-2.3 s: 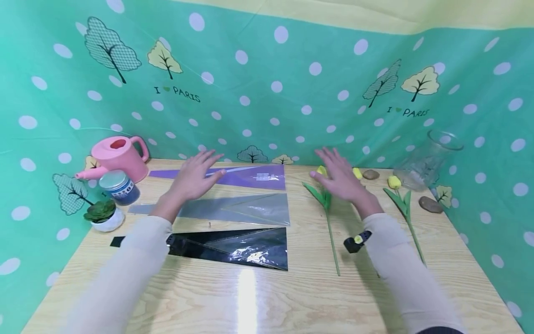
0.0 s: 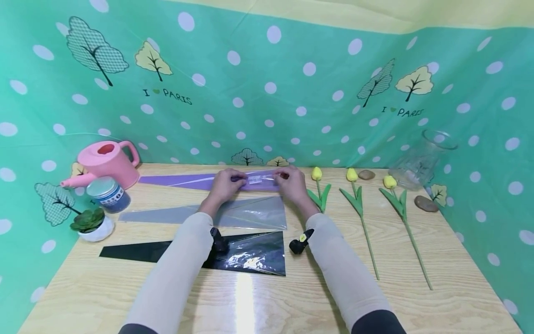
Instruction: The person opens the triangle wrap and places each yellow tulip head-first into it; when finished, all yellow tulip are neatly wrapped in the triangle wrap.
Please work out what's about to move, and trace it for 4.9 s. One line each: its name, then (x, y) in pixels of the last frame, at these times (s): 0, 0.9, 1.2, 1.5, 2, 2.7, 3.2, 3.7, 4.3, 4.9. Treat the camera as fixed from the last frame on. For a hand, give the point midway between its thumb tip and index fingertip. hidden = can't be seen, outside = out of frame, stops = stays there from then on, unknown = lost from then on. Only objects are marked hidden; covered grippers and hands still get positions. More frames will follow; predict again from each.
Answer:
yellow tulip: (321, 206) (321, 206) (321, 206) (324, 213) (325, 213) (349, 166) (353, 157) (330, 166) (309, 175) (303, 175)
right hand: (270, 175) (319, 194) (327, 214) (323, 223) (325, 223) (339, 180) (340, 162) (318, 168) (295, 176) (287, 177)

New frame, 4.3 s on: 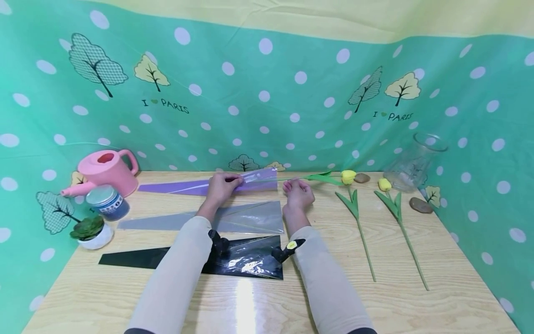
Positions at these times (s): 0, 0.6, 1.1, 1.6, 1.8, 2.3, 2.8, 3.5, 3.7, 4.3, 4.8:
yellow tulip: (304, 178) (298, 178) (294, 185) (296, 184) (295, 184) (296, 182) (286, 182) (273, 183) stops
right hand: (290, 180) (283, 181) (295, 179) (317, 177) (317, 178) (315, 176) (306, 178) (289, 181) (289, 182) (308, 170) (308, 182)

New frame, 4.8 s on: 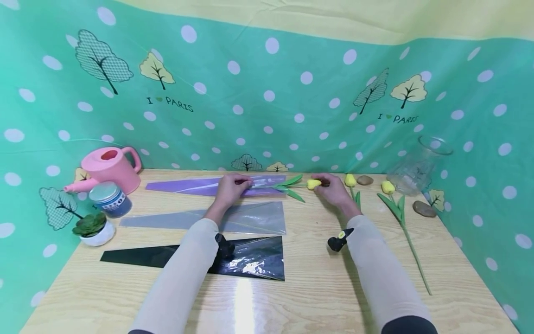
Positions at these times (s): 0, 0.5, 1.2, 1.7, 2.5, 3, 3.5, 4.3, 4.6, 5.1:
yellow tulip: (275, 186) (273, 186) (254, 186) (249, 185) (248, 182) (239, 182) stops
left hand: (248, 181) (248, 181) (249, 180) (250, 180) (249, 179) (247, 178) (245, 200) (247, 210) stops
right hand: (311, 183) (310, 181) (293, 181) (285, 182) (279, 180) (286, 197) (275, 215) stops

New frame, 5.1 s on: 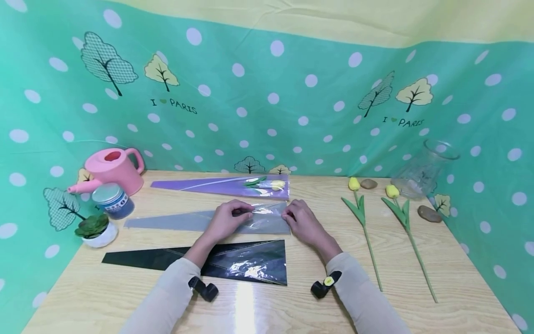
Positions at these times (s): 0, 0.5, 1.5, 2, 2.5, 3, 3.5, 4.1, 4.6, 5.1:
yellow tulip: (364, 225) (364, 225) (364, 225) (364, 225) (365, 228) (362, 227) (369, 205) (367, 194) (343, 196) (321, 205)
right hand: (280, 218) (281, 211) (293, 205) (359, 219) (368, 232) (366, 232) (367, 213) (359, 199) (334, 199) (311, 209)

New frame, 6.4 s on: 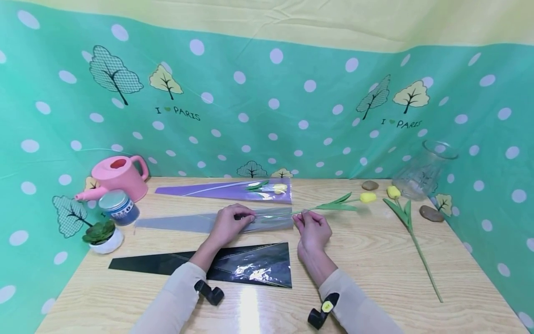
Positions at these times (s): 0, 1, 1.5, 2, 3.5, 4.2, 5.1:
yellow tulip: (317, 208) (315, 217) (314, 217) (310, 212) (276, 216) stops
right hand: (303, 212) (343, 211) (335, 209) (339, 208) (303, 213) (328, 205) (323, 215)

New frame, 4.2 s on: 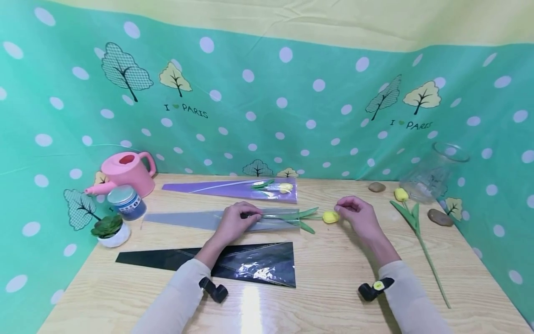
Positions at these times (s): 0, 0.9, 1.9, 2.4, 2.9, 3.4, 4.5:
yellow tulip: (282, 218) (284, 217) (259, 216) (254, 215) (252, 214) (244, 212) (244, 212)
left hand: (258, 216) (259, 216) (259, 214) (258, 213) (258, 213) (259, 212) (258, 252)
right hand: (334, 206) (329, 216) (304, 218) (296, 218) (291, 217) (299, 229) (290, 255)

